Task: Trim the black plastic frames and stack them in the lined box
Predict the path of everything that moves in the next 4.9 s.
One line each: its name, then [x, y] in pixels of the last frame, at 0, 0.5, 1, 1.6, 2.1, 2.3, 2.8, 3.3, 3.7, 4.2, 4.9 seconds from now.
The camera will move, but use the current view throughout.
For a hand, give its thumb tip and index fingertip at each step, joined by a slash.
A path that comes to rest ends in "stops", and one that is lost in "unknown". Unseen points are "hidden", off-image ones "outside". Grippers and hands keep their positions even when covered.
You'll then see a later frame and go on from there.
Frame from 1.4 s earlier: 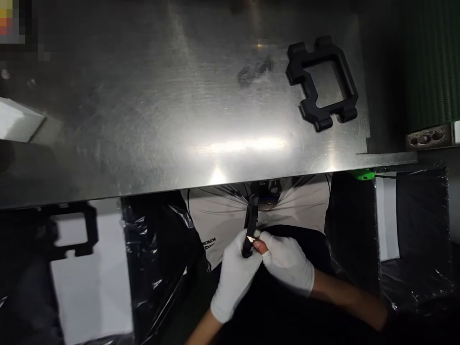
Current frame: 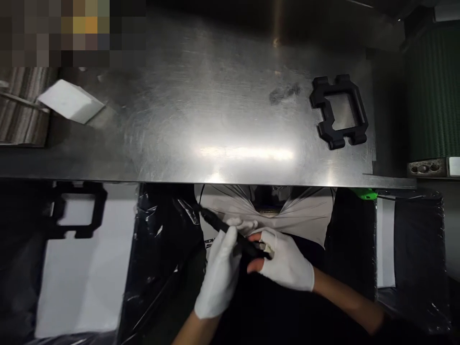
black plastic frame: [231, 233] [236, 243] [234, 245] [233, 248] [207, 200] [189, 165] [215, 157] [219, 158] [221, 158] [194, 175] [181, 247]
slim trimming knife: [264, 248] [266, 261] [266, 263] [272, 257] [343, 179] [307, 157] [249, 180] [249, 174] [262, 160] [284, 149] [284, 149]
white sponge block: [70, 102] [70, 102] [70, 102] [70, 102] [70, 102] [70, 102] [70, 102] [70, 102] [70, 102] [70, 102] [78, 107]
left hand: [234, 224]/[244, 225] [257, 260]/[251, 254] [261, 259]/[249, 258] [259, 256]/[249, 263] unknown
right hand: [243, 263]/[247, 242] [265, 262]/[270, 266] [265, 263]/[272, 269] [270, 256]/[274, 265] [333, 186]/[328, 180] [314, 165]/[310, 156] [252, 184]/[245, 169] [255, 179]/[252, 172] [269, 163]/[265, 154] [251, 159]/[233, 151] [52, 128]/[51, 108]

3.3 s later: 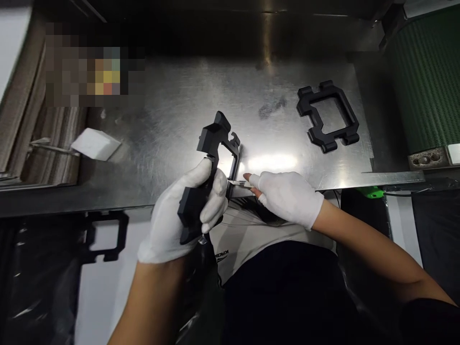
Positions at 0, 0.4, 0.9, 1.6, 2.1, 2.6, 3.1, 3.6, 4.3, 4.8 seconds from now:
black plastic frame: [211, 177] [214, 177] [187, 195] [177, 271] [201, 271] [225, 257] [226, 260] [224, 254] [222, 247] [218, 248]
slim trimming knife: [248, 186] [258, 171] [278, 158] stops
white sponge block: [96, 145] [96, 145] [96, 145] [90, 148] [218, 238] [240, 234] [240, 244] [235, 257] [244, 238] [226, 252]
left hand: [212, 158]/[222, 193] [211, 159]/[222, 192] [142, 193]/[156, 232] [214, 279]/[208, 263] [223, 284]/[224, 276] [238, 275]/[242, 271] [239, 275]/[246, 265] [235, 280]/[246, 265] [236, 275]/[239, 245] [233, 276]/[240, 248]
right hand: [253, 190]/[251, 183] [264, 173]/[261, 165] [242, 173]/[227, 167] [81, 168]/[80, 152] [224, 254]/[195, 243] [244, 249]/[224, 234] [247, 252]/[228, 233] [245, 255]/[223, 238] [246, 253]/[225, 233] [230, 271]/[214, 260]

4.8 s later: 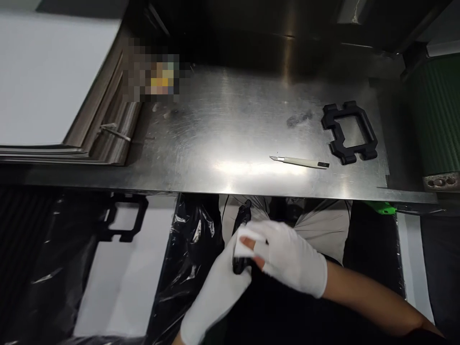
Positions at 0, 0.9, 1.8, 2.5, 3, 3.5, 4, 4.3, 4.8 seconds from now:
black plastic frame: [241, 238] [239, 254] [229, 264] [128, 273] [163, 218] stops
black plastic frame: [349, 132] [349, 132] [349, 132] [349, 132] [349, 132] [349, 132] [349, 132] [349, 132] [328, 158]
white sponge block: [249, 242] [245, 246] [245, 228] [267, 215] [289, 200] [206, 225] [155, 108] [152, 110] [152, 110]
left hand: [250, 267]/[256, 243] [242, 280]/[248, 264] [228, 294]/[243, 276] [73, 291]/[96, 276] [158, 225]/[159, 229] [195, 228]/[195, 209] [154, 98]/[136, 83] [209, 154]/[215, 167] [284, 227]/[291, 215]
right hand: [251, 260]/[238, 247] [253, 243]/[237, 231] [250, 238]/[237, 221] [266, 229]/[255, 212] [284, 210]/[294, 202] [199, 247]/[189, 232] [312, 221]/[306, 212] [347, 190]/[341, 181] [310, 192]/[315, 185]

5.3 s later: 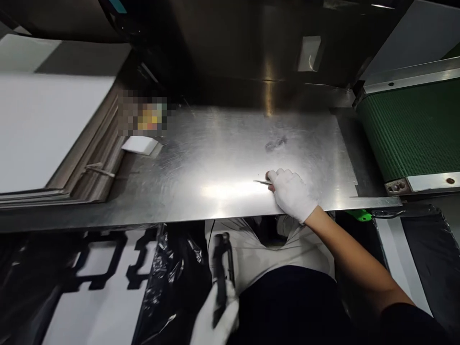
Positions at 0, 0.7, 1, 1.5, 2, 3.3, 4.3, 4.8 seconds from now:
black plastic frame: [281, 217] [261, 264] [261, 264] [260, 262] [248, 272] [247, 272] [219, 218] [253, 177]
slim trimming knife: [272, 183] [270, 281] [267, 283] [268, 278] [280, 290] [276, 293] [314, 236] [263, 203]
right hand: [273, 184]/[271, 179] [266, 282]/[270, 290] [265, 284]/[267, 291] [266, 279]/[270, 292] [278, 290]/[285, 303] [275, 290]/[281, 306] [306, 239]/[313, 250] [265, 205]/[262, 198]

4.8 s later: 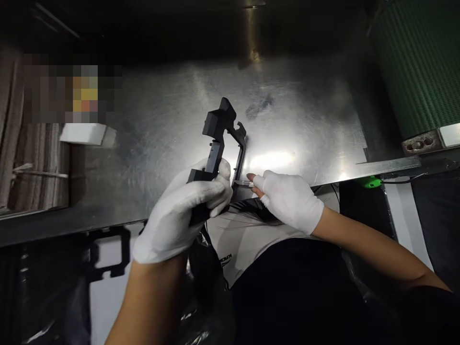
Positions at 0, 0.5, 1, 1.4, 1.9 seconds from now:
black plastic frame: [219, 158] [223, 161] [194, 169] [206, 206] [202, 220]
slim trimming knife: [251, 186] [252, 172] [271, 155] [288, 156] [288, 156]
left hand: [220, 186]/[228, 187] [227, 186]/[235, 183] [159, 210]/[176, 197] [153, 272]/[172, 244] [145, 291]/[168, 261]
right hand: [254, 188]/[251, 179] [258, 170]/[262, 169] [271, 155]/[272, 154] [263, 163]/[216, 190] [249, 186]/[232, 201]

